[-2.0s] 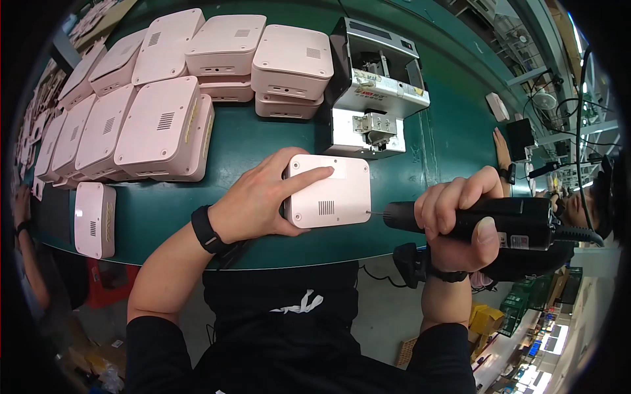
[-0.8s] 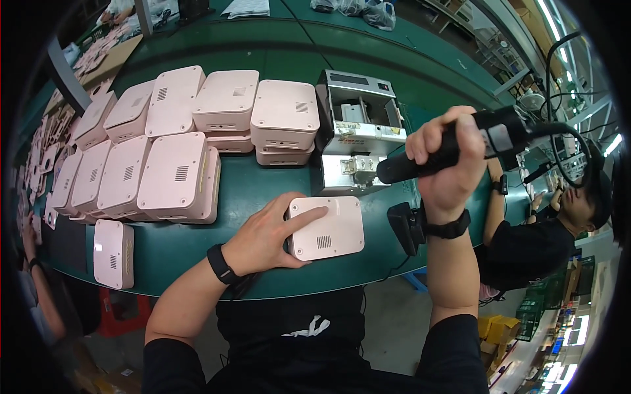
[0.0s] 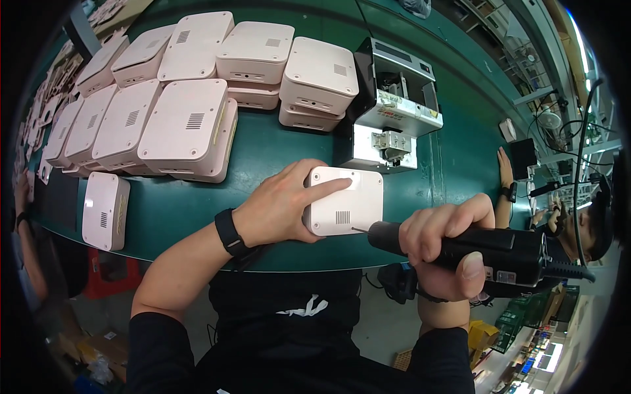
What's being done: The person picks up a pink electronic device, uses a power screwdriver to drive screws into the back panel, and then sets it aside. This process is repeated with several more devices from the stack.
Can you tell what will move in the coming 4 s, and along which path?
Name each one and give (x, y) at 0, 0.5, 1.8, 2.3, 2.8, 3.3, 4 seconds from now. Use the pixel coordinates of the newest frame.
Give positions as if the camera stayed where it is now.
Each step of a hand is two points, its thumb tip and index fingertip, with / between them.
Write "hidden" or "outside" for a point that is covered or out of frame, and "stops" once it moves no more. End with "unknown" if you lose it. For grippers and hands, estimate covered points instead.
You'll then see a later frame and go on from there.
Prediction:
black power screwdriver: (463, 250) (491, 211) (407, 266) (520, 245) (460, 294) (449, 300) (465, 254)
pink electronic device: (344, 201) (345, 201) (337, 202) (358, 226) (435, 222) (494, 168) (494, 168)
left hand: (315, 231)/(350, 184) (314, 231)/(350, 185) (317, 230)/(349, 183) (296, 259)/(338, 195) (361, 221)/(374, 190) (464, 177)/(445, 186) (128, 244)/(97, 221)
right hand: (471, 260)/(457, 221) (518, 209)/(490, 179) (394, 310)/(402, 226) (552, 251)/(543, 226) (460, 306)/(458, 283) (452, 311)/(450, 287) (486, 250)/(474, 237)

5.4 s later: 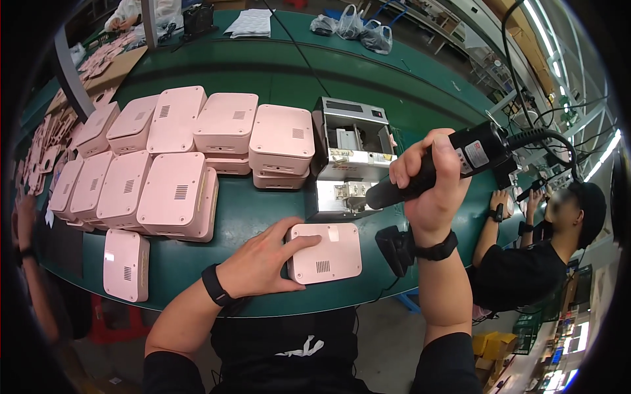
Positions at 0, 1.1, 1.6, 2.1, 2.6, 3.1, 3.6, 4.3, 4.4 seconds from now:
black power screwdriver: (439, 167) (431, 202) (448, 179) (424, 196) (409, 196) (437, 175) (400, 207) (364, 204) (378, 197)
left hand: (299, 284)/(318, 239) (299, 282)/(319, 238) (302, 284)/(319, 241) (305, 286)/(321, 240) (305, 284)/(323, 237) (306, 287)/(328, 240) stops
right hand: (446, 139)/(431, 141) (424, 192)/(417, 182) (452, 153)/(434, 149) (431, 179)/(412, 170) (407, 184)/(392, 174) (453, 150)/(431, 144) (422, 197)/(387, 177) (366, 201)/(365, 177) (400, 185)/(375, 168)

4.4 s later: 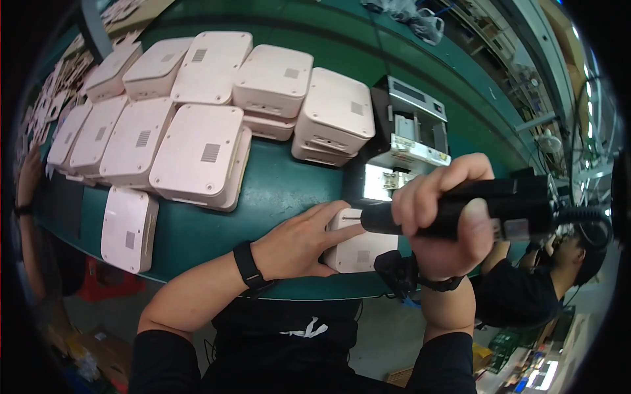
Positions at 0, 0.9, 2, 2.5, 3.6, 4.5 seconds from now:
black power screwdriver: (461, 211) (496, 270) (502, 223) (492, 286) (459, 275) (471, 211)
pink electronic device: (360, 240) (359, 236) (356, 235) (360, 232) (350, 230) (350, 229)
left hand: (328, 269)/(365, 229) (325, 262)/(360, 221) (321, 262)/(355, 221) (325, 260)/(359, 218) (317, 262)/(347, 220) (316, 262)/(341, 216)
right hand: (493, 208)/(460, 177) (523, 267)/(503, 247) (523, 209)/(499, 192) (499, 299)/(484, 260) (421, 288)/(433, 258) (460, 206)/(466, 205)

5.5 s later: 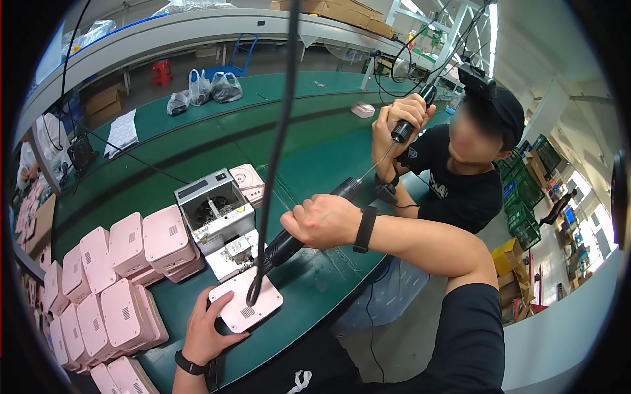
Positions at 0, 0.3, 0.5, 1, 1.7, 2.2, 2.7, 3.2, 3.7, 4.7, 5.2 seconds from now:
black power screwdriver: (311, 223) (315, 222) (323, 217) (285, 241) (252, 204) (221, 317) (217, 331) (285, 317) (415, 286) (380, 256) (349, 263)
pink electronic device: (246, 300) (245, 300) (245, 299) (248, 303) (252, 301) (261, 292) (272, 288) (260, 294) (303, 295) (405, 135) (405, 135)
left hand: (244, 337)/(229, 298) (244, 336)/(229, 298) (244, 336)/(229, 296) (247, 340)/(230, 298) (253, 335)/(237, 294) (251, 329)/(234, 289) (251, 328)/(237, 292) (250, 332)/(235, 295) (284, 306)/(286, 287) (323, 321)/(330, 332) outside/(108, 391)
right hand: (304, 224)/(306, 220) (303, 223)/(310, 219) (308, 222)/(312, 217) (277, 258)/(287, 240) (240, 178)/(237, 183) (212, 320)/(223, 285) (215, 354)/(222, 308) (316, 345)/(298, 290) (439, 278)/(423, 270) (408, 211)/(385, 224) (368, 232)/(353, 233)

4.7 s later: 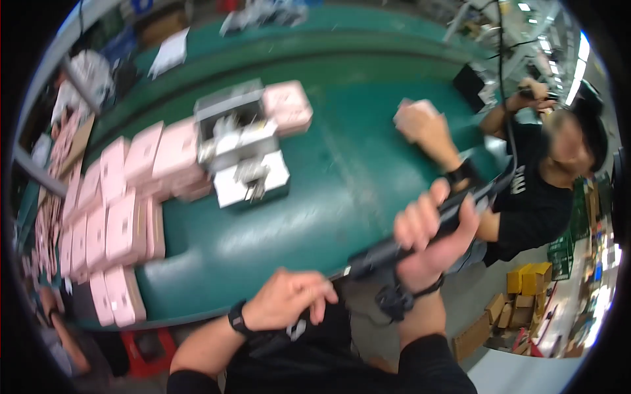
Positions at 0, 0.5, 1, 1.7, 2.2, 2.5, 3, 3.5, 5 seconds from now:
black power screwdriver: (419, 236) (379, 230) (367, 255) (470, 293) (421, 253) (399, 265) (394, 240) (421, 236) (343, 168)
pink electronic device: (125, 295) (125, 295) (179, 306) (421, 160) stops
pink electronic device: (101, 298) (101, 298) (101, 298) (101, 298) (101, 298) (118, 310) (245, 256) (192, 241) (187, 234)
pink electronic device: hidden hidden hidden hidden (122, 298) (122, 298) (122, 298) (122, 298) (288, 251)
left hand: (327, 287)/(330, 301) (113, 313)/(97, 301) (195, 326)/(177, 303) (389, 235)/(400, 183) (127, 300)/(99, 292) (139, 329)/(108, 315) (237, 294)/(237, 248) (218, 279)/(177, 242) (269, 286)/(273, 243)
right hand: (474, 192)/(440, 196) (415, 200)/(396, 193) (354, 259)/(356, 234) (477, 297)/(468, 282) (442, 240)/(422, 228) (419, 268)/(404, 246) (405, 229)/(403, 211) (423, 223)/(421, 213) (370, 115)/(336, 118)

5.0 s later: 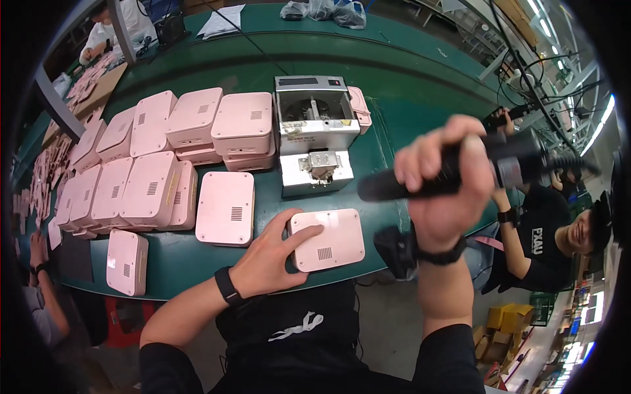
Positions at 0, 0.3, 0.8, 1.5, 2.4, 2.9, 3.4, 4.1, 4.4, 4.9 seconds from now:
black power screwdriver: (454, 169) (382, 113) (410, 148) (399, 155) (379, 117) (382, 147) (369, 148) (383, 143) (357, 155) (351, 161)
pink electronic device: (326, 239) (321, 230) (312, 222) (307, 224) (314, 227) (314, 224) (314, 222) (329, 217) stops
left hand: (303, 271)/(320, 229) (306, 265)/(315, 219) (299, 257)/(303, 211) (301, 258)/(302, 212) (302, 258)/(310, 214) unknown
right hand: (485, 141)/(454, 134) (378, 77)/(365, 83) (416, 122)/(402, 120) (373, 147)/(378, 145) (397, 85)/(370, 91) (402, 124)/(375, 121) (389, 128)/(366, 128) (406, 105)/(372, 108) (386, 125)/(356, 125) (368, 152)/(350, 142)

